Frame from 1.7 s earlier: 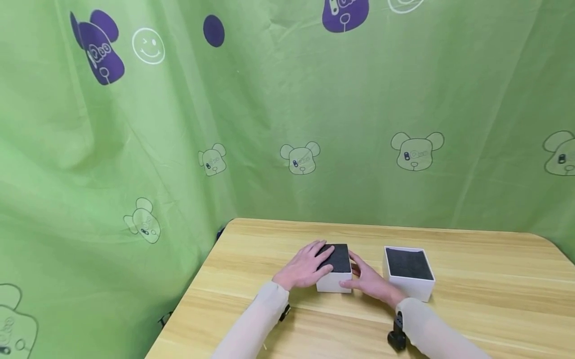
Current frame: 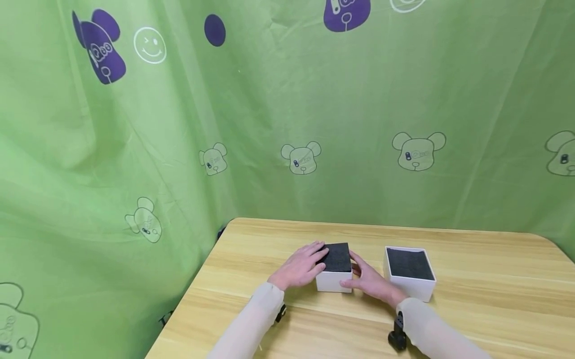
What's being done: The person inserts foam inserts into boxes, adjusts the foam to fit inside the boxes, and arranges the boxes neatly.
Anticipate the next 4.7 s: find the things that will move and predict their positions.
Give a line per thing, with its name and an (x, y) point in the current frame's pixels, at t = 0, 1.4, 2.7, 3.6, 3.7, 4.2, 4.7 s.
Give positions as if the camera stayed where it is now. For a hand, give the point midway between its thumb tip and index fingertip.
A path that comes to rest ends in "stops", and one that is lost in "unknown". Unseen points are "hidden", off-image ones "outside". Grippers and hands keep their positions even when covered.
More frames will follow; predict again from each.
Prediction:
left hand: (340, 255) (353, 255) (358, 256) (359, 258) stops

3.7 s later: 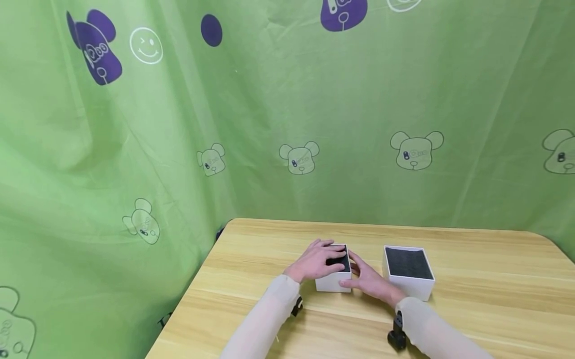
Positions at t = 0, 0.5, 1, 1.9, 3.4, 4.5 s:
left hand: (358, 257) (358, 258) (359, 261) (358, 264) (337, 261) (336, 261)

